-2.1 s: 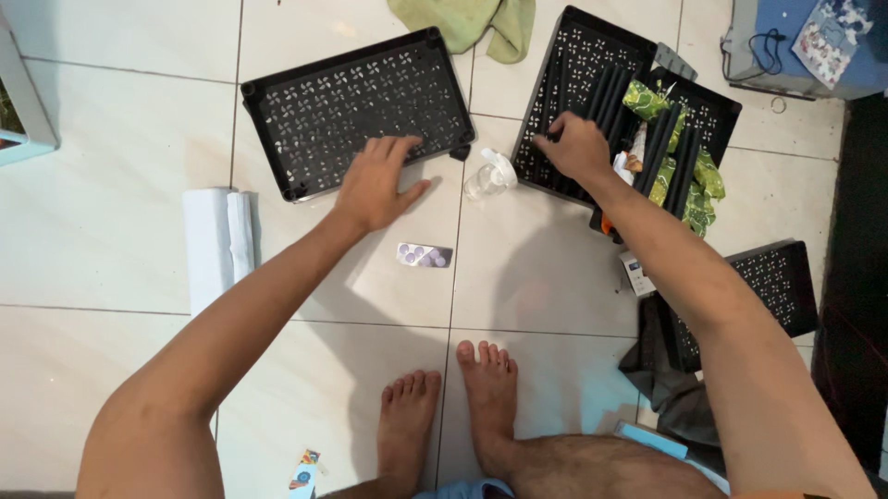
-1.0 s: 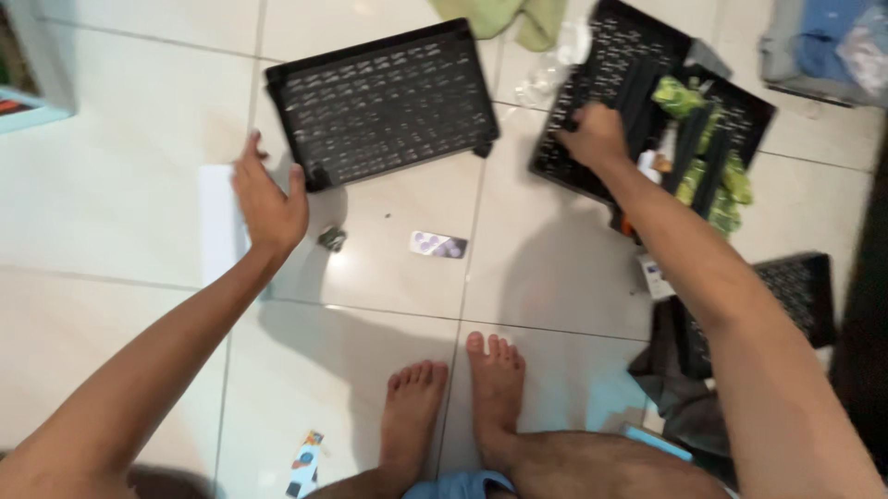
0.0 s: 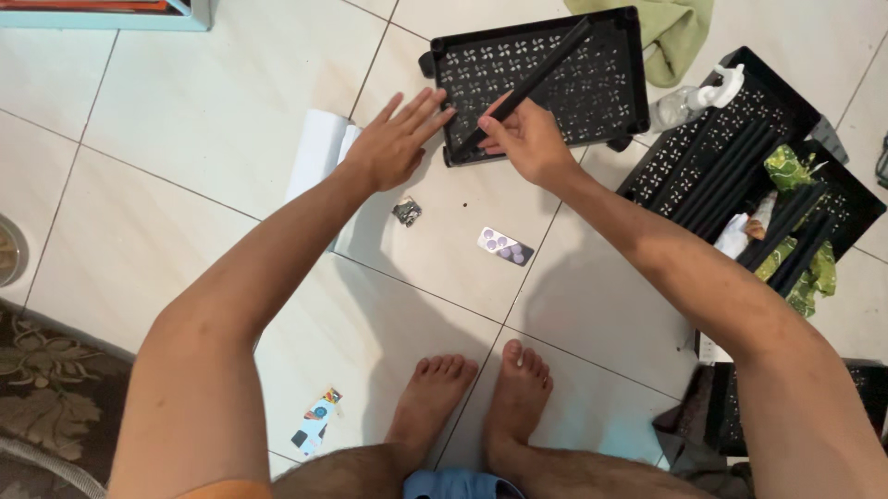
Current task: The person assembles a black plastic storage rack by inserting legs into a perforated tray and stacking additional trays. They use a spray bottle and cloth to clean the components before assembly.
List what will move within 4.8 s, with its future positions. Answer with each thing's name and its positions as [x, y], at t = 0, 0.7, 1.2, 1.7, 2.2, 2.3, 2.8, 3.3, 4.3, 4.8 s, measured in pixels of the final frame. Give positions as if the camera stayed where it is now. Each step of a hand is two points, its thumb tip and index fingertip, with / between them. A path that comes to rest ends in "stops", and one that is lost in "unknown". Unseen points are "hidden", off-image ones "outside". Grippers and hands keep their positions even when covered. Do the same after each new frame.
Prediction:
black perforated tray with wheels: [538, 86] [549, 84] [555, 96] [641, 33] [571, 25] [562, 33] [547, 66] [545, 64] [570, 62] [558, 64]
black plastic leg tube: [524, 86] [474, 141] [491, 149] [536, 76] [513, 3] [499, 11] [469, 79] [463, 78] [363, 6] [363, 6]
left hand: [417, 152]/[446, 108] [418, 139]/[459, 103] [463, 92]/[470, 157] [548, 138]/[510, 153] [529, 3]/[493, 50] [518, 15]/[477, 61] [471, 109]/[468, 84] [457, 104]/[477, 62] [464, 174]/[459, 162] [526, 147]/[534, 118]
right hand: [485, 121]/[490, 117] [455, 161]/[461, 154] [502, 178]/[484, 148] [522, 112]/[506, 75] [491, 120]/[473, 100] [488, 126]/[470, 110] [487, 147]/[476, 114] [432, 69]/[433, 99] [543, 133]/[560, 90] [682, 173]/[706, 164]

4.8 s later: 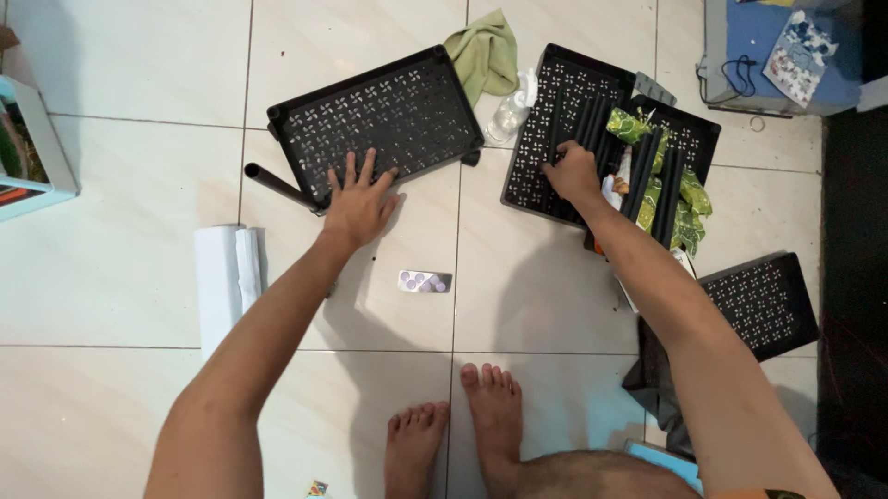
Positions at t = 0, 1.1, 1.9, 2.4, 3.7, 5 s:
black perforated tray with wheels: [376, 128] [304, 155] [305, 150] [302, 142] [338, 133] [323, 123]
black plastic leg tube: [580, 128] [417, 145] [381, 195] [140, 107] stops
black plastic leg tube: hidden hidden hidden hidden [561, 138] [438, 169]
left hand: [395, 197]/[393, 169] [372, 192]/[364, 148] [376, 191]/[363, 143] [364, 199]/[360, 157] [404, 269]/[412, 240] [395, 210]/[390, 176]
right hand: [545, 163]/[562, 149] [417, 118]/[441, 158] [388, 187]/[413, 209] [456, 177]/[459, 169] [547, 149]/[566, 147] [411, 186]/[423, 180]

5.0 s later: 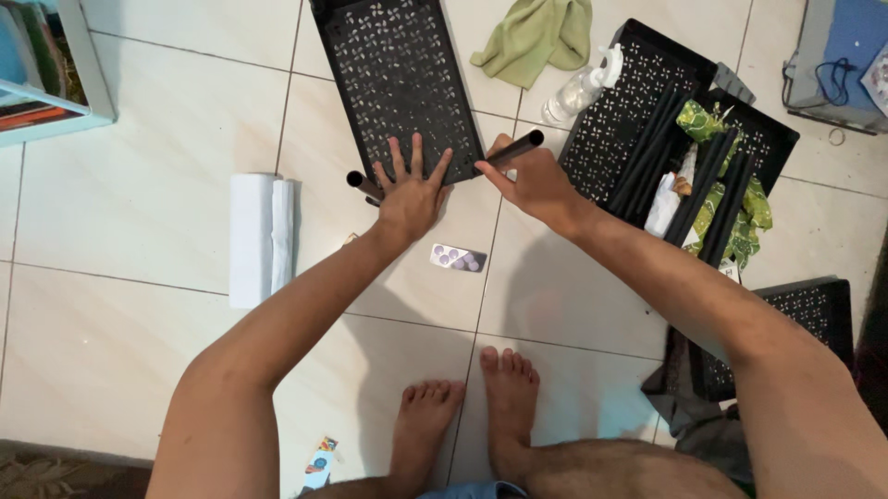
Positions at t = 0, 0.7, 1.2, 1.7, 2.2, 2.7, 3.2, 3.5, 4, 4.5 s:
black perforated tray with wheels: [397, 86] [397, 75] [398, 76] [395, 74] [399, 113] [399, 114] [403, 117] [405, 116] [398, 117] [410, 120]
black plastic leg tube: [509, 151] [270, 165] stops
black plastic leg tube: hidden [659, 127] [707, 87] [726, 109] [610, 134] [570, 145] [559, 131] [538, 146] [526, 132] [533, 146]
left hand: [449, 187]/[448, 150] [454, 189]/[429, 137] [385, 197]/[351, 187] [412, 147]/[412, 102] [399, 189]/[388, 166] [444, 183]/[449, 149] [441, 184]/[451, 154] [440, 183]/[451, 153] [437, 184]/[448, 152] [445, 186]/[454, 152]
right hand: [478, 164]/[491, 160] [634, 170]/[654, 148] [663, 117]/[669, 115] [673, 99]/[683, 88] [559, 155]/[569, 143] [537, 155]/[544, 147] [518, 152]/[527, 144] [504, 158]/[512, 152] [498, 158]/[505, 134] [554, 115]/[545, 156]

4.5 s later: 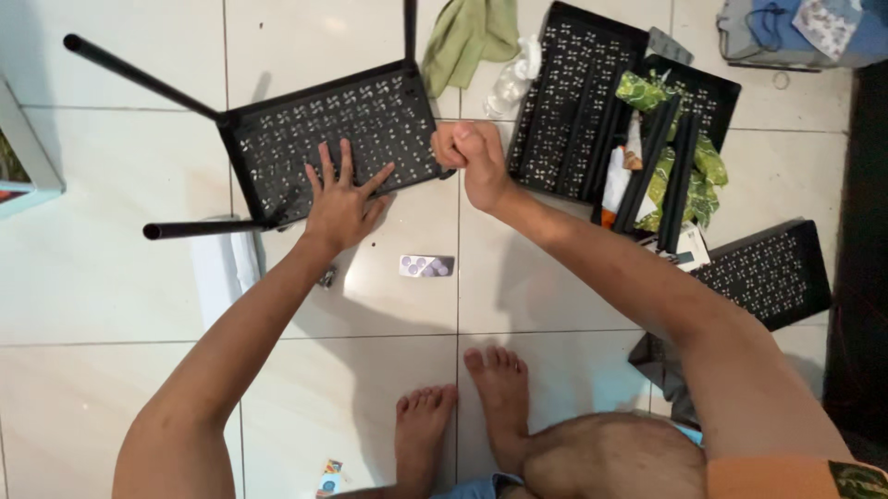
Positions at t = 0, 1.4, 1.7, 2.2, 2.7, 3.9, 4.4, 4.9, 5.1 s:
black perforated tray: [574, 103] [574, 103] [574, 103] [574, 103] [574, 103] [562, 117] stops
bunch of black leg tubes: [604, 139] [575, 98] [574, 101] [562, 109] [556, 95] [700, 60] [699, 97] [704, 80] [675, 102]
left hand: [386, 201]/[389, 166] [384, 197]/[389, 163] [382, 196]/[387, 162] [471, 241]/[493, 218] [485, 214]/[516, 175] [471, 223]/[504, 182] [474, 224]/[502, 182] [471, 223]/[500, 182] [465, 228]/[498, 186]
right hand: [455, 120]/[461, 159] [542, 140]/[581, 132] [542, 138]/[600, 114] [546, 142]/[574, 124] [543, 139]/[568, 125] [705, 118]/[706, 97] [685, 139]/[711, 108] [680, 102]/[699, 85] [544, 187]/[558, 174]

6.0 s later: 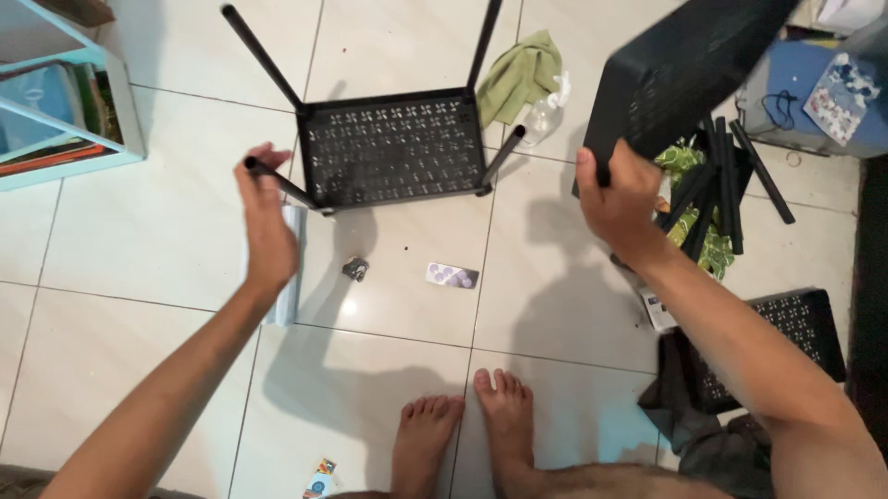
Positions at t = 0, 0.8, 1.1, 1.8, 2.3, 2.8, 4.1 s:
black plastic leg tube: [283, 184] [283, 184] [283, 184] [258, 203] [260, 224] [267, 184] [267, 184]
black plastic leg tube: [502, 157] [502, 157] [502, 157] [502, 157] [502, 157] [502, 157] [478, 181]
black perforated tray: [680, 76] [408, 82] [439, 49] [409, 77] [405, 73] [385, 57] [359, 58]
left hand: [263, 173]/[268, 144] [224, 111]/[269, 113] [167, 140]/[251, 120] [219, 139]/[277, 184] [273, 138]/[290, 177] [247, 112]/[209, 98] [476, 188]/[487, 143]
right hand: [579, 152]/[597, 170] [447, 179]/[417, 157] [459, 146]/[398, 145] [415, 161]/[354, 152] [407, 164]/[353, 154] [511, 162]/[565, 113] [494, 143]/[466, 157]

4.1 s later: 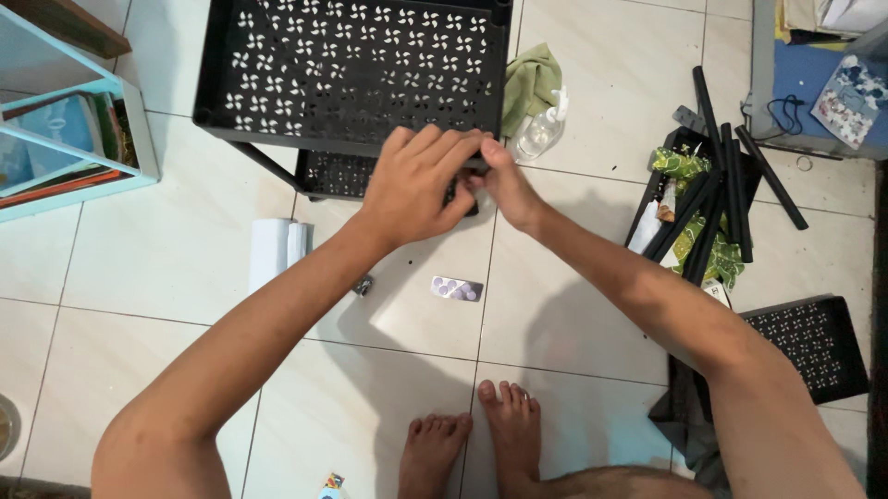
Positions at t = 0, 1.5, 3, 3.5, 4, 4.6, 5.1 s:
black perforated tray with wheels: [340, 176] [402, 196] [438, 197] [428, 189] hidden hidden [361, 248]
black plastic leg tube: [475, 180] [410, 189] hidden hidden hidden hidden hidden
black perforated tray: [354, 62] [378, 70] [342, 95] [335, 79] [329, 100] [345, 104] [334, 105]
left hand: [469, 185]/[478, 140] [427, 196]/[419, 128] [428, 189]/[428, 153] [371, 145]/[370, 127] [460, 166]/[437, 112] [432, 178]/[427, 145] [413, 191]/[390, 123]
right hand: [489, 143]/[463, 157] [434, 157]/[409, 144] [492, 149]/[465, 174] [522, 95]/[498, 83] [486, 155]/[449, 158] [494, 156]/[462, 174] [444, 228]/[428, 212]

